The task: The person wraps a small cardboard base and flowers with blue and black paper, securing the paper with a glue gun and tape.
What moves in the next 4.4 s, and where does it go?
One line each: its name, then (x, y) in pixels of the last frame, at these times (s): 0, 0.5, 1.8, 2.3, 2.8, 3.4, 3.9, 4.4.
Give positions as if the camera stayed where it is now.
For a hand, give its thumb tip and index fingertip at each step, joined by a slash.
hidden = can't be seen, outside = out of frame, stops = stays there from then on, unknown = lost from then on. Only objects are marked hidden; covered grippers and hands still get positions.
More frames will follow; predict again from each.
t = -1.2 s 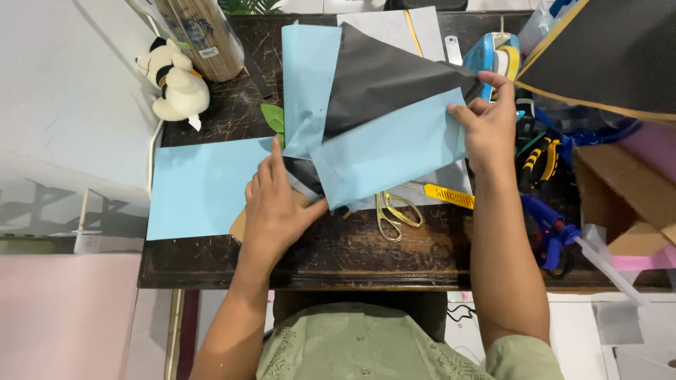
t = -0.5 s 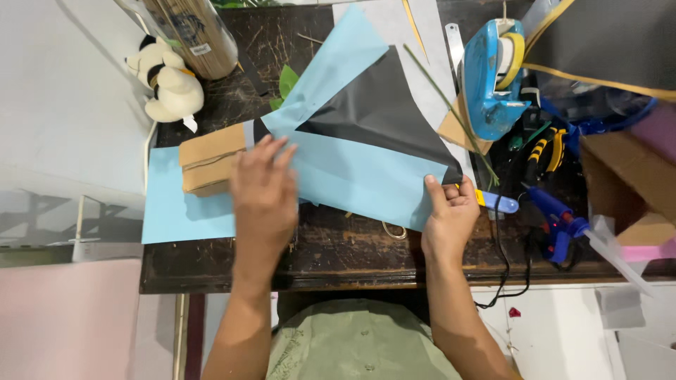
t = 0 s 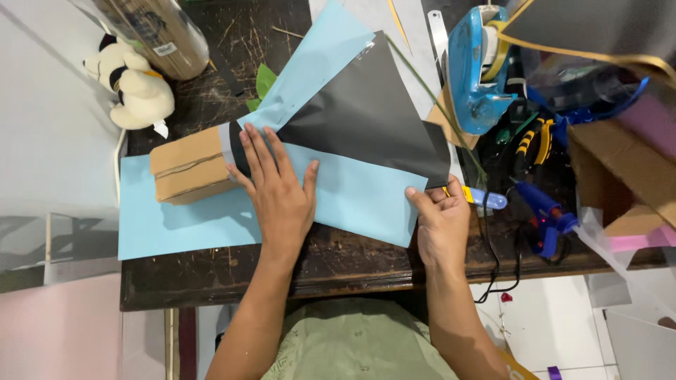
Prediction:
paper-wrapped bouquet with cardboard base: (306, 118) (306, 120) (296, 124) (291, 123) (287, 126) (290, 127) (310, 124) (303, 126)
left hand: (317, 165)/(269, 134) (312, 164)/(267, 136) (293, 174)/(233, 154) (268, 178)/(248, 181) (264, 186)/(256, 155) (281, 168)/(254, 153) (323, 172)/(292, 140) (323, 174)/(287, 143)
right hand: (410, 192)/(430, 179) (414, 187)/(425, 180) (426, 186)/(438, 177) (423, 182)/(435, 173) (423, 183)/(436, 180) (423, 185)/(436, 175) (433, 193)/(445, 182) (405, 209)/(406, 204)

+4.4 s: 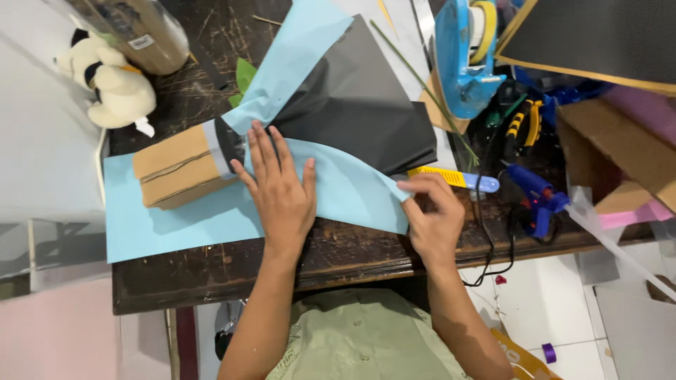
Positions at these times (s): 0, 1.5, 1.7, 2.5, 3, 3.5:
paper-wrapped bouquet with cardboard base: (290, 116) (283, 124) (280, 120) (274, 114) (283, 115) (286, 117)
blue hot glue gun: (539, 195) (492, 179) (388, 140) (331, 137) (379, 154) (401, 164)
right hand: (398, 196)/(399, 191) (470, 210)/(471, 202) (385, 167)/(389, 164) (335, 160)/(361, 147) (379, 176)/(405, 165) (396, 183)/(418, 176)

